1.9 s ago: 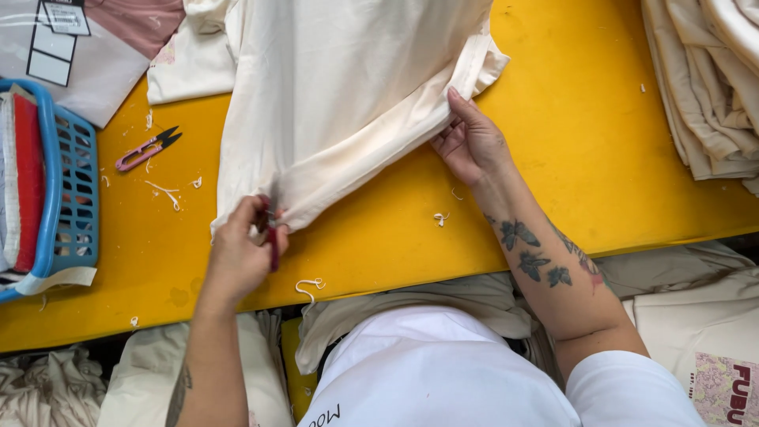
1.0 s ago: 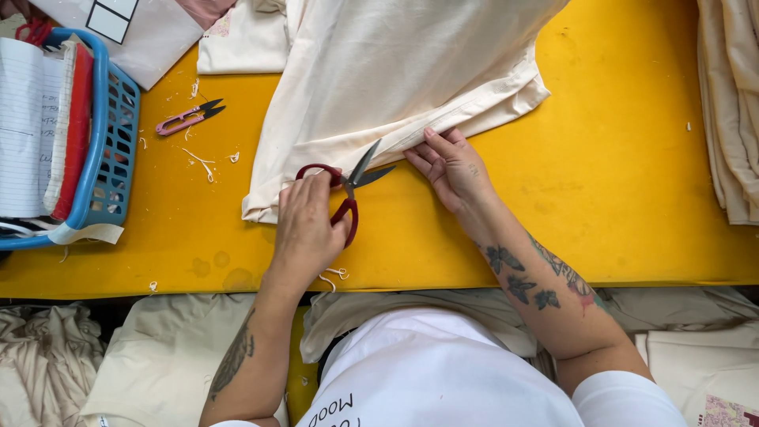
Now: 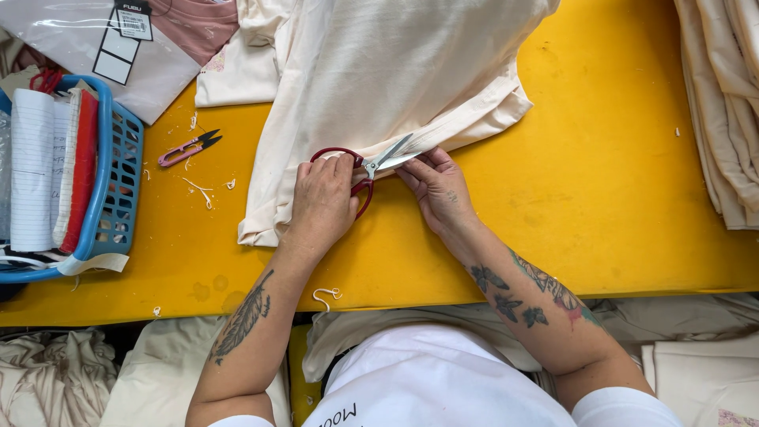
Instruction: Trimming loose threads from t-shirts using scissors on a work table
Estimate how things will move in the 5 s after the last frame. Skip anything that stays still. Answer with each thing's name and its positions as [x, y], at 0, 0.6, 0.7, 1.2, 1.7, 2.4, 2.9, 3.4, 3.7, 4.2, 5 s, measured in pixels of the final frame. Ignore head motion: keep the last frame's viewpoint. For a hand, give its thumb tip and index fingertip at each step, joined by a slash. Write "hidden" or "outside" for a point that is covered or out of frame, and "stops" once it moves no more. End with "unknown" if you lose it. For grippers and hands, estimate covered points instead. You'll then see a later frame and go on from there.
red-handled scissors: [368, 168] [367, 167] [365, 168] [366, 168] [378, 159] [381, 153] [388, 152] [391, 150] [396, 143] [394, 140] [274, 184]
left hand: [350, 195]/[352, 169] [347, 192]/[352, 168] [346, 192]/[351, 169] [345, 192]/[349, 172] [357, 184]/[362, 161] [362, 181]/[363, 158] [369, 176]/[369, 160] [370, 176]/[372, 159] [377, 171]/[379, 150] [377, 169]/[373, 154] [278, 211]/[274, 193]
right hand: [402, 159]/[408, 142] [404, 157]/[411, 143] [404, 158]/[411, 144] [419, 139]/[425, 130] [415, 146]/[422, 133] [428, 130]/[435, 120] [426, 133]/[433, 120] [440, 120]/[446, 107] [436, 122]/[444, 108] [438, 120]/[444, 107] [443, 125]/[444, 115]

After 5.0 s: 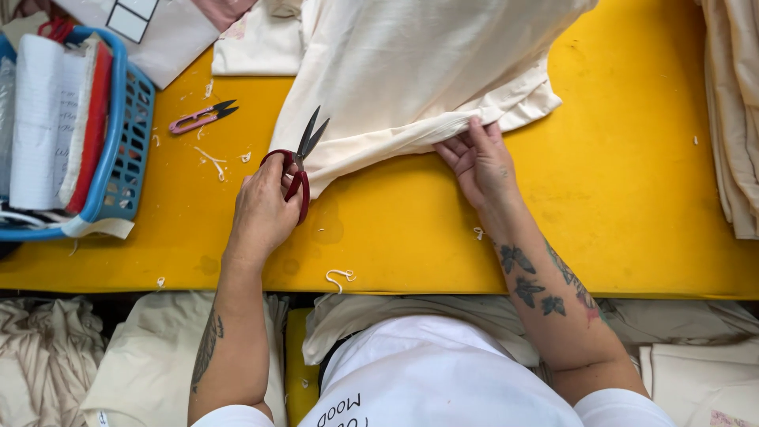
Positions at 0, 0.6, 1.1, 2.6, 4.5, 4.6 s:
red-handled scissors: [296, 161] [282, 182] [220, 171] stops
cream t-shirt: [421, 74] [412, 75] [405, 99] [446, 112] [502, 110] [488, 110]
left hand: [297, 190]/[294, 171] [285, 202]/[281, 184] [233, 186]/[213, 176] [238, 198]/[236, 189] [642, 75]/[665, 44] [642, 75]/[665, 44]
right hand: [472, 117]/[473, 107] [491, 83]/[496, 73] [532, 157]/[529, 155] [580, 193]/[578, 185] [365, 244]/[366, 233] [364, 235]/[365, 226]

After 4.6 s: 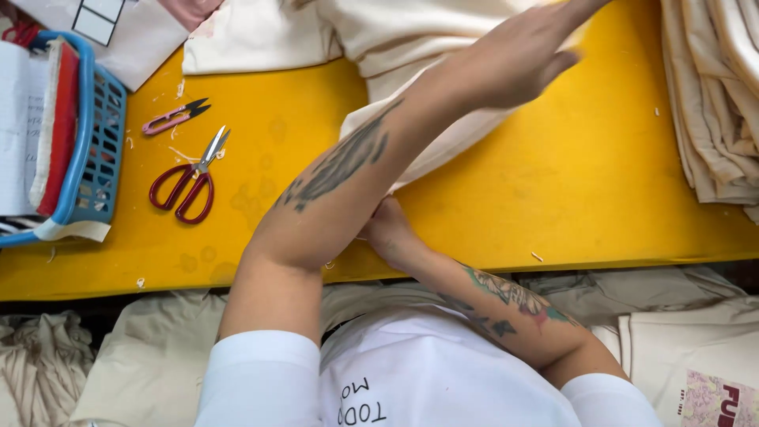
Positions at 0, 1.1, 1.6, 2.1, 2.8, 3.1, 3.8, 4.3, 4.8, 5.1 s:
red-handled scissors: [198, 170] [198, 170] [198, 170] [198, 170] [198, 170] [183, 172] [308, 187] [262, 173] [381, 189] [387, 190]
cream t-shirt: [439, 89] [364, 95] [463, 117] [477, 75] [476, 134] [472, 135] [473, 135] [456, 135] [458, 128] [462, 127]
left hand: [575, 43]/[590, 11] [181, 212]/[174, 204] [56, 34]/[35, 19] [217, 101]/[214, 92] [174, 207]/[154, 196] [182, 199]/[162, 192] [302, 211]/[297, 197] [284, 200]/[264, 189] [346, 219]/[358, 185] [348, 212]/[364, 183]
right hand: [332, 222]/[334, 213] [515, 2]/outside unknown

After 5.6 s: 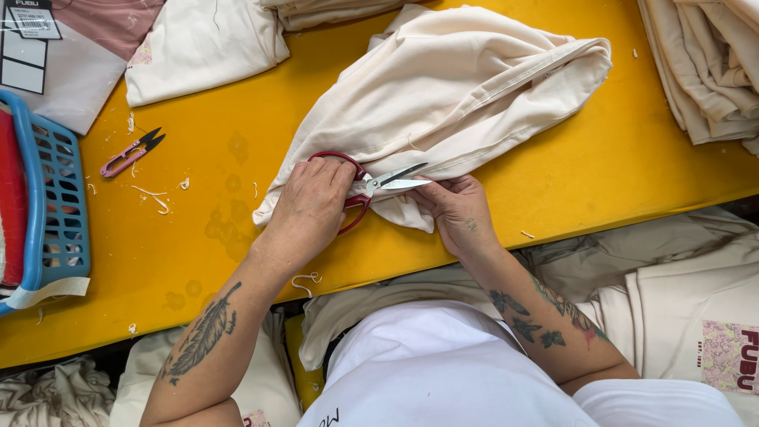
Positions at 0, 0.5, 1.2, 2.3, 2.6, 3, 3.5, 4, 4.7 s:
red-handled scissors: [369, 186] [371, 183] [371, 182] [402, 170] [415, 165] [417, 165] [435, 160] [432, 160] [444, 153]
left hand: [332, 211]/[346, 181] [336, 201]/[350, 179] [336, 205]/[343, 190] [359, 199]/[368, 176] [368, 193]/[380, 170] [368, 195]/[376, 177] [385, 190]/[396, 165] [383, 192]/[393, 171] [398, 187]/[407, 163]
right hand: [411, 181]/[416, 168] [413, 184]/[417, 170] [433, 171]/[440, 158] [455, 162]/[463, 149] [452, 165]/[460, 151] [469, 153]/[476, 140] [462, 157]/[473, 141] [489, 143]/[498, 127] [477, 148]/[488, 132]

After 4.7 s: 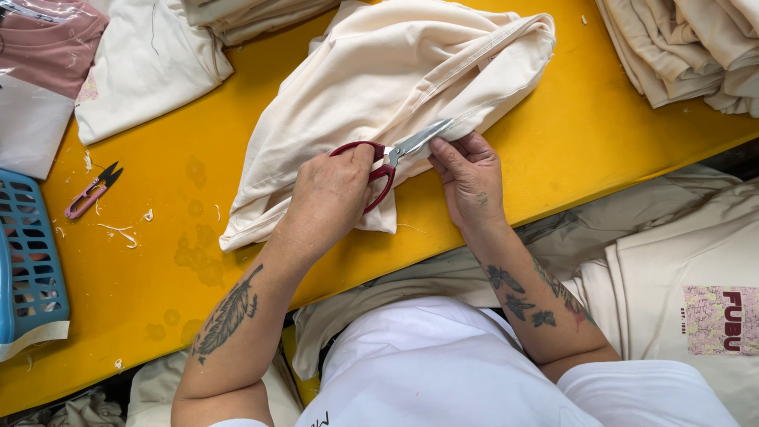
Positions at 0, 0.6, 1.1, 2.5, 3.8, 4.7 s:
red-handled scissors: [390, 155] [143, 206] [122, 227] [122, 227] [119, 194] [411, 150]
cream t-shirt: [385, 102] [383, 113] [401, 137] [385, 141] [345, 135] [357, 122]
left hand: [361, 190]/[366, 166] [159, 215]/[144, 223] [258, 183]/[248, 172] [357, 225]/[361, 211] [177, 219]/[162, 211] [372, 188]/[382, 144]
right hand: [432, 142]/[441, 124] [547, 77]/[523, 67] [581, 144]/[578, 131] [528, 58]/[497, 65] [455, 127]/[462, 109] [456, 127]/[461, 112]

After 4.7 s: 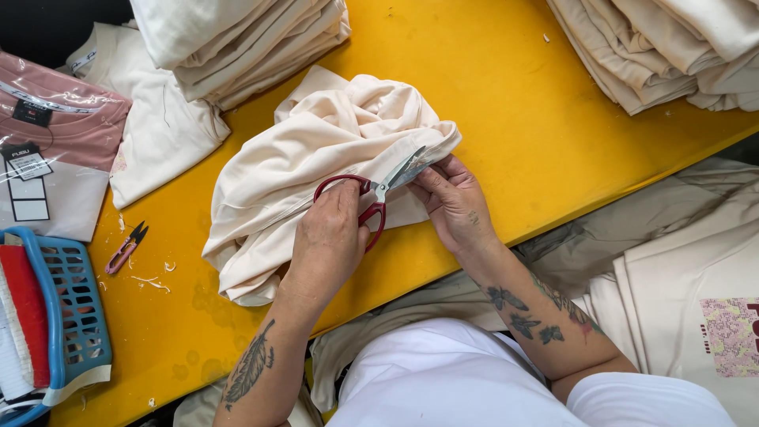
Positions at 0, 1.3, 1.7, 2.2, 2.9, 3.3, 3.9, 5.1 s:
red-handled scissors: [379, 191] [155, 284] [155, 284] [155, 284] [155, 284] [155, 284] [155, 284] [165, 275]
cream t-shirt: [326, 172] [337, 203] [281, 249] [280, 249] [289, 241] [295, 237] [289, 245] [305, 231]
left hand: [352, 227]/[355, 188] [192, 274]/[176, 270] [276, 251]/[277, 225] [289, 245]/[292, 234] [285, 249]/[289, 238] [256, 243]/[246, 228] [273, 228]/[278, 218] [177, 289]/[153, 284]
right hand: [418, 165]/[421, 151] [408, 133]/[427, 105] [335, 304]/[320, 266] [318, 254]/[318, 248] [347, 252]/[351, 273] [381, 183]/[347, 197] [367, 165]/[343, 129] [345, 200]/[336, 183]

